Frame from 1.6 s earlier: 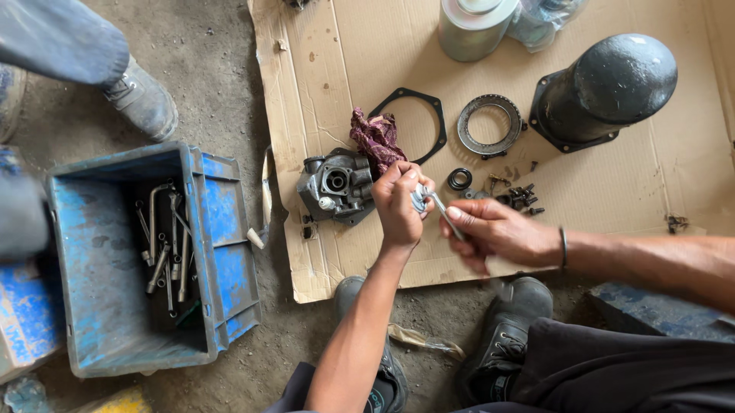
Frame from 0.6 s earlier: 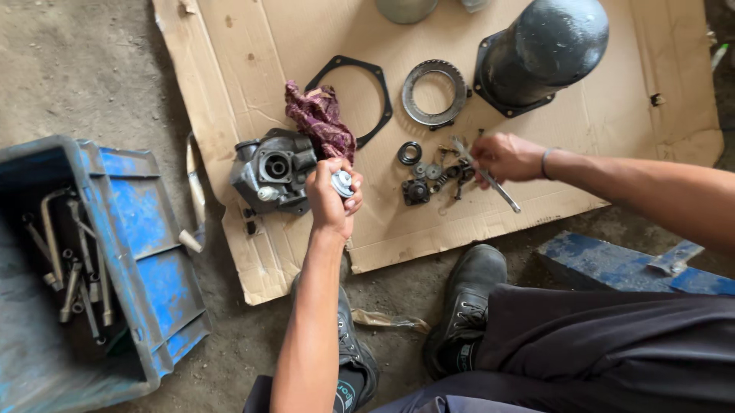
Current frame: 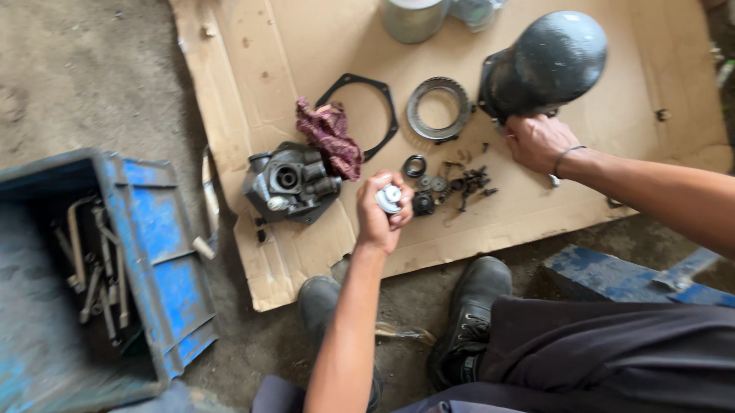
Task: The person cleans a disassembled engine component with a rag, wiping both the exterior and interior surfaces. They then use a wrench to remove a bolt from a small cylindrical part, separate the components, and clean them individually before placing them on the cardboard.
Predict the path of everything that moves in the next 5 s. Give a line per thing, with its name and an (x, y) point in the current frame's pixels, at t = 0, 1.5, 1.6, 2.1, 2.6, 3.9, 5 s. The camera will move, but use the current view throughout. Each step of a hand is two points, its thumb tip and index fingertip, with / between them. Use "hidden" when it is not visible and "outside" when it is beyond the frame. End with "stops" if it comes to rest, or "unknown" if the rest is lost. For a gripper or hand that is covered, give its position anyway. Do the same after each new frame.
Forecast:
L-shaped socket wrench: (551, 177) (517, 164) stops
silver cylindrical piston: (389, 198) (389, 176) (388, 176) (394, 176) (393, 181) (404, 189) (404, 188)
left hand: (384, 177)/(396, 184) (391, 169)/(401, 174) (391, 168)/(402, 174) (397, 168)/(407, 178) (401, 168)/(410, 174) (390, 164)/(402, 179) (390, 166)/(403, 178)
right hand: (504, 141)/(507, 137) (407, 181)/(413, 176) (407, 182)/(412, 176) (412, 175)/(418, 175) (411, 174)/(422, 177) (412, 180)/(409, 173) (408, 172)/(416, 172)

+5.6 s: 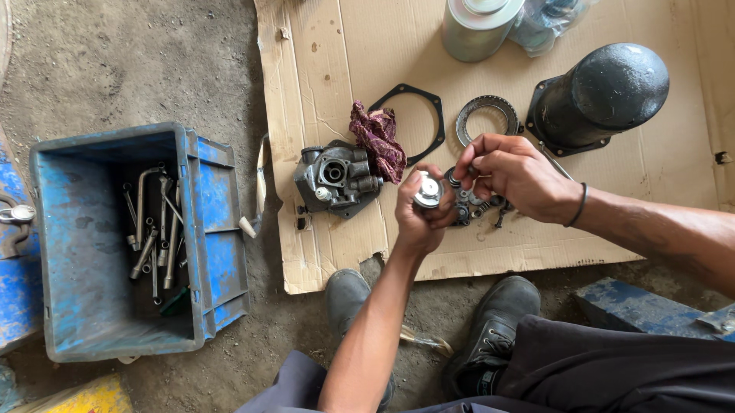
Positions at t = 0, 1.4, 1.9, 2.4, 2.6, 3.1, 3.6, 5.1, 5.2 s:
silver cylindrical piston: (427, 192) (423, 191) (419, 188) (400, 185) (396, 186) (438, 190) (439, 189) (433, 187) (434, 187)
round sealing washer: (473, 171) (465, 174) (475, 191) (561, 160) (636, 169) outside outside outside outside
left hand: (415, 173)/(437, 175) (409, 175)/(430, 172) (407, 172)/(426, 171) (382, 173)/(408, 167) (378, 172)/(402, 168) (426, 174)/(444, 172) (426, 174)/(443, 172) stops
right hand: (473, 160)/(464, 165) (494, 166)/(474, 178) (518, 175)/(493, 203) (569, 169)/(554, 169) (683, 190)/(701, 184) outside outside outside outside

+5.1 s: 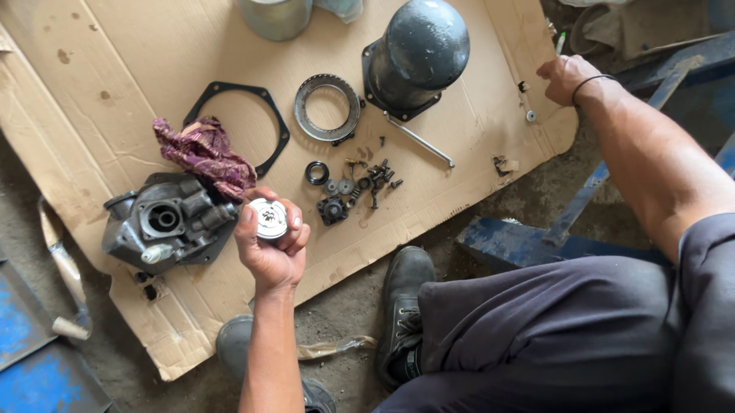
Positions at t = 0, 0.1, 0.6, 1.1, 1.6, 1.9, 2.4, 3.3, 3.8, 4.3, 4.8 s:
silver cylindrical piston: (268, 218) (268, 217) (259, 218) (285, 219) (297, 228) (290, 234) (338, 204) (294, 257) (282, 263) stops
black coil spring: hidden hidden hidden hidden hidden hidden (275, 229) (225, 241) (238, 236) (249, 229) (265, 217)
brass valve stem: hidden hidden hidden hidden hidden hidden (265, 239) (214, 250) (235, 235) (248, 229) (251, 236)
left hand: (244, 210)/(267, 197) (244, 208)/(267, 196) (234, 212)/(259, 199) (261, 207)/(293, 190) (250, 212)/(314, 192) (254, 204)/(316, 198) (219, 219)/(269, 214) (162, 237)/(213, 225) (185, 226)/(237, 193) (198, 216)/(262, 195) (210, 217)/(260, 197)
right hand: (548, 89)/(534, 73) (547, 90)/(532, 75) (538, 101)/(518, 89) (340, 223)/(316, 172) (310, 259)/(276, 216) (314, 262)/(277, 209) (344, 223)/(334, 182) (302, 252)/(292, 225) (247, 250)/(219, 242) (257, 239)/(233, 231) (277, 216)/(260, 205)

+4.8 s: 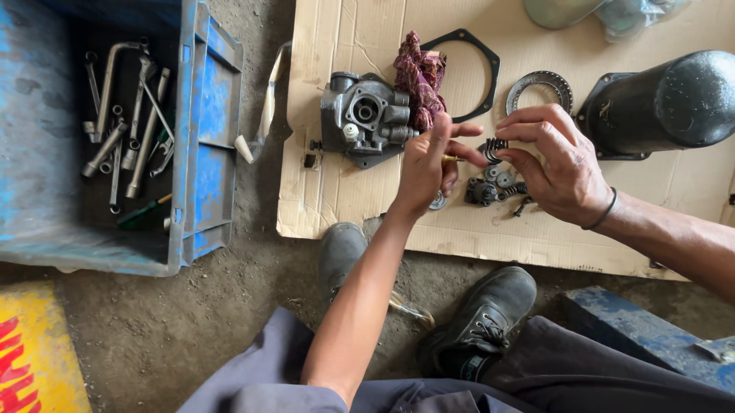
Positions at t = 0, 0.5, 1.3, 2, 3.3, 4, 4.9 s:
brass valve stem: (450, 158) (441, 156) (437, 150) (443, 154) (478, 145) hidden (523, 68)
maroon patterned rag: (419, 77) (419, 77) (419, 77) (419, 77) (419, 77) (506, 78) (490, 131)
left hand: (442, 119)/(478, 131) (441, 121)/(467, 114) (418, 115)/(455, 98) (411, 113)/(466, 109) (437, 86)/(434, 64) (523, 88)/(534, 45) (487, 38)/(515, 66)
right hand: (502, 154)/(506, 134) (499, 156)/(502, 134) (471, 153)/(474, 143) (475, 159)/(475, 152) (500, 153)/(500, 150) (537, 62)/(525, 93) (561, 82)/(559, 63)

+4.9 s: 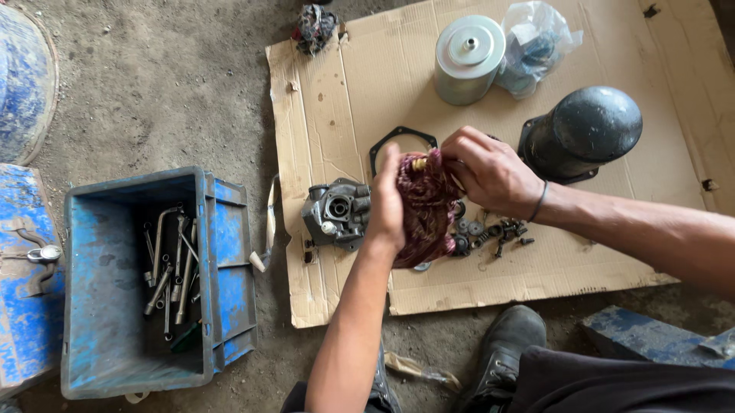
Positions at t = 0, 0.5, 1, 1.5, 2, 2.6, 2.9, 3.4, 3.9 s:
brass valve stem: (420, 164) (443, 149) (444, 146) (444, 142) (445, 139) (425, 171) (412, 167) (395, 164) (417, 179)
maroon patterned rag: (426, 206) (440, 164) (444, 212) (434, 261) (451, 213) (455, 191) (469, 199) (456, 206) (476, 167)
left hand: (392, 151)/(421, 161) (431, 171)/(422, 128) (419, 174)/(427, 162) (435, 184)/(450, 182) (436, 180)/(443, 156) (414, 166)/(442, 157) (401, 167)/(435, 166) (392, 169)/(421, 168) (419, 181)/(439, 182)
right hand: (451, 166)/(443, 156) (449, 160)/(445, 170) (446, 177)/(444, 173) (476, 205)/(455, 190) (474, 145)/(475, 144) (440, 194)/(443, 157) (465, 181)/(448, 155) (463, 210)/(444, 186) (496, 154)/(493, 123)

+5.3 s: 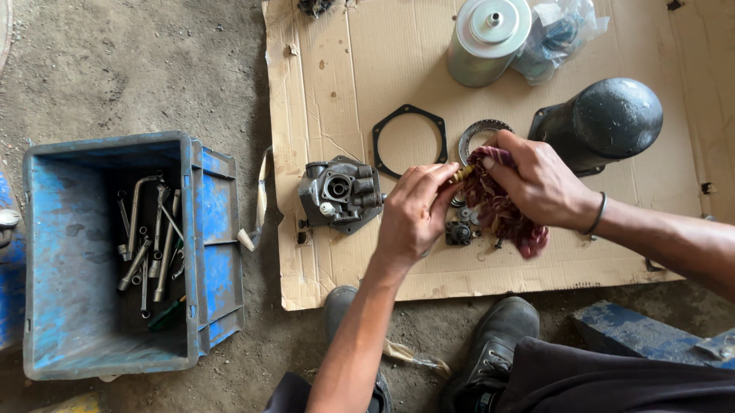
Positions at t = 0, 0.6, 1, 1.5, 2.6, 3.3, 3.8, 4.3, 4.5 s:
silver cylindrical piston: (421, 242) (421, 242) (421, 242) (421, 242) (421, 242) (406, 219) (434, 200) hidden hidden
brass valve stem: (462, 174) (403, 212) (396, 211) (387, 210) stops
maroon patterned rag: (502, 201) (520, 179) (514, 188) (463, 193) (518, 199) (511, 217) (450, 202) (479, 225) (480, 232)
left hand: (458, 189)/(454, 166) (406, 214)/(400, 212) (418, 225)/(407, 217) (443, 190)/(450, 190) (420, 237)/(410, 214) (411, 205)/(409, 208) (411, 174)/(446, 176) (437, 195)/(467, 176) (437, 197)/(466, 179)
right hand: (485, 162)/(495, 160) (509, 142)/(512, 141) (498, 157)/(500, 147) (482, 196)/(467, 172) (495, 166)/(506, 170) (485, 187)/(492, 190) (465, 224)/(457, 202) (462, 217)/(469, 207) (462, 221)/(462, 209)

